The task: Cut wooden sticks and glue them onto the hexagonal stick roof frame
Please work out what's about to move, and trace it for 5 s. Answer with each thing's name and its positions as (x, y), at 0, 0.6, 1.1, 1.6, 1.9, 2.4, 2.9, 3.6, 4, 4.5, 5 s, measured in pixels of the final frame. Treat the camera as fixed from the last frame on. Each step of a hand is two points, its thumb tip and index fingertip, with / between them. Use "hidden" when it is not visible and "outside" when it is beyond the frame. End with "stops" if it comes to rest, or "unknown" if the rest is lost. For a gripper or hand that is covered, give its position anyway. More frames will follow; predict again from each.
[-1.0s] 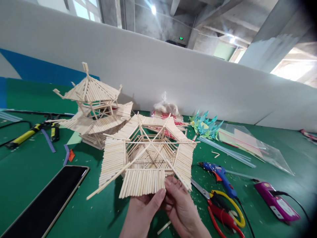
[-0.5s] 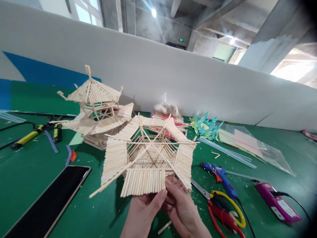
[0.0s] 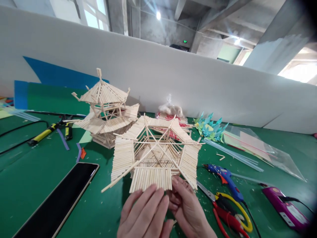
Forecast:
left hand: (162, 213)/(166, 201) (161, 204)/(168, 188) (161, 204)/(167, 188) (162, 203)/(167, 187) (162, 204)/(167, 187) (168, 207)/(173, 191) (162, 230)/(169, 222) outside/(170, 237) (153, 196)/(159, 200) (158, 181)/(156, 192) (157, 183)/(155, 190)
right hand: (173, 181)/(174, 186) (171, 180)/(169, 184) (171, 180)/(169, 183) (171, 181)/(169, 182) (172, 179)/(170, 181) (172, 182)/(172, 183) (188, 204)/(182, 203) (204, 219)/(198, 214) (192, 208)/(181, 202) (163, 182)/(155, 181) (162, 182)/(155, 180)

